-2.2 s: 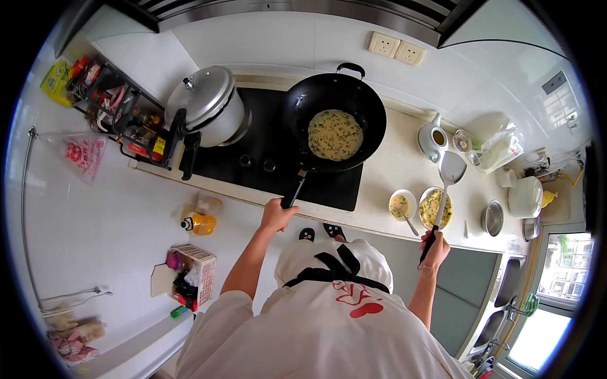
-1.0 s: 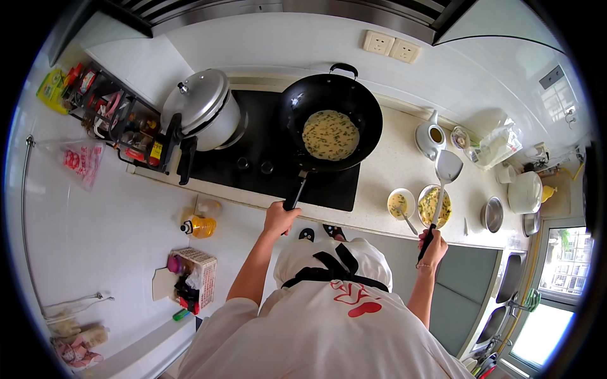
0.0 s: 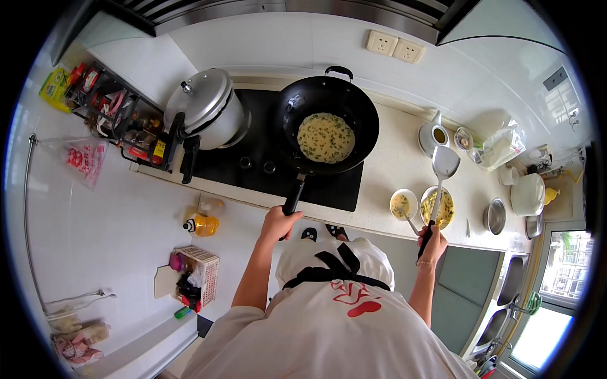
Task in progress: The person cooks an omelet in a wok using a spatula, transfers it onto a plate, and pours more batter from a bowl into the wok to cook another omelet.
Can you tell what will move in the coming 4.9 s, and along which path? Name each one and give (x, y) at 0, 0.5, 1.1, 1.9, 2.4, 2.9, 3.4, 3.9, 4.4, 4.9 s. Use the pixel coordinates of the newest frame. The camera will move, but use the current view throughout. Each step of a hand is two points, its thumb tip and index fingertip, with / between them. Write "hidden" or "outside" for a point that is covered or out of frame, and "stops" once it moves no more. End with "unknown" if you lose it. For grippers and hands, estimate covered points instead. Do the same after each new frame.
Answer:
black wok with long handle: (326, 125) (326, 125) (326, 124) (324, 121) (315, 118) stops
metal spatula with black handle: (439, 192) (441, 195) (441, 198) (418, 154) (360, 124) (357, 123) (355, 120) stops
left hand: (301, 213)/(290, 224) (304, 209)/(297, 216) (307, 209)/(302, 217) (318, 204)/(314, 214) (331, 200)/(328, 208) stops
right hand: (435, 225)/(425, 228) (436, 226)/(427, 231) (435, 229)/(425, 233) (422, 203)/(421, 203) (377, 155)/(382, 158) (372, 151)/(377, 157) (373, 148)/(377, 155) (372, 145)/(378, 152) stops

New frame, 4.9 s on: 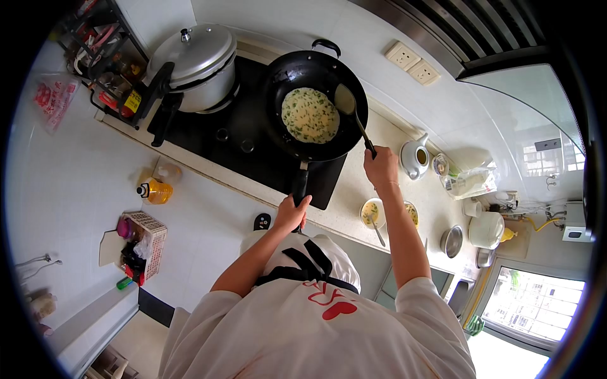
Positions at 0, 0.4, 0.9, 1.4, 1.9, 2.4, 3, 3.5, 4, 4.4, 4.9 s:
metal spatula with black handle: (358, 120) (363, 117) (365, 111) (363, 104) (363, 99) (367, 115) (358, 121) (353, 125) (347, 126) (333, 121) (334, 122)
right hand: (369, 150)/(372, 157) (378, 145)/(385, 151) (387, 103)/(389, 103) (377, 93)/(384, 89) (381, 85)/(382, 84) (378, 103)/(382, 98) (369, 108)/(377, 106) (361, 116)/(369, 116) (355, 112)/(367, 116) (347, 108)/(351, 109) (343, 107)/(353, 119)

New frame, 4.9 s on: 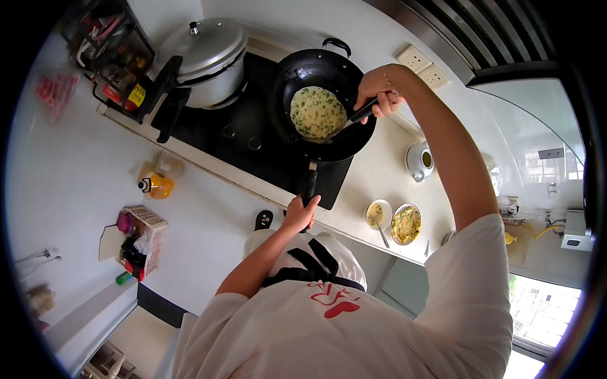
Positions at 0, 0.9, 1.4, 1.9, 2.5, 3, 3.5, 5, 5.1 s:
black wok with long handle: (322, 106) (324, 107) (317, 108) (321, 105) (328, 105) (337, 104) (334, 105) (334, 100) (336, 99)
metal spatula with black handle: (347, 124) (342, 118) (332, 106) (340, 148) (318, 141) (401, 137) (388, 151) (393, 167) (393, 168)
right hand: (357, 109)/(366, 123) (351, 109)/(352, 127) (357, 95)/(360, 110) (373, 141)/(385, 149) (334, 154)/(339, 164) (412, 190)/(404, 177) (400, 203)/(393, 191) (399, 223)/(393, 213) (398, 224)/(392, 213)

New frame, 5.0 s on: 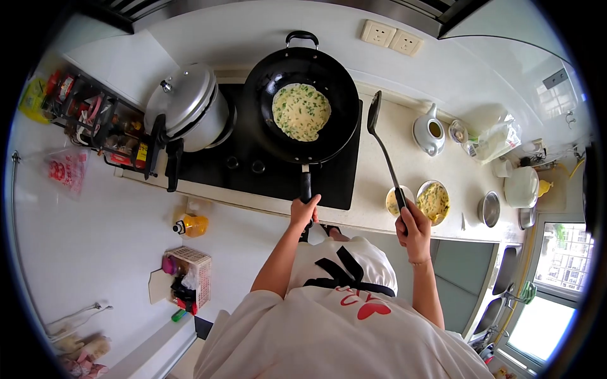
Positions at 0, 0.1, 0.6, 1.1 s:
left hand: (320, 196)/(314, 207) (320, 196)/(314, 206) (286, 230)/(288, 248) (277, 270)/(272, 273)

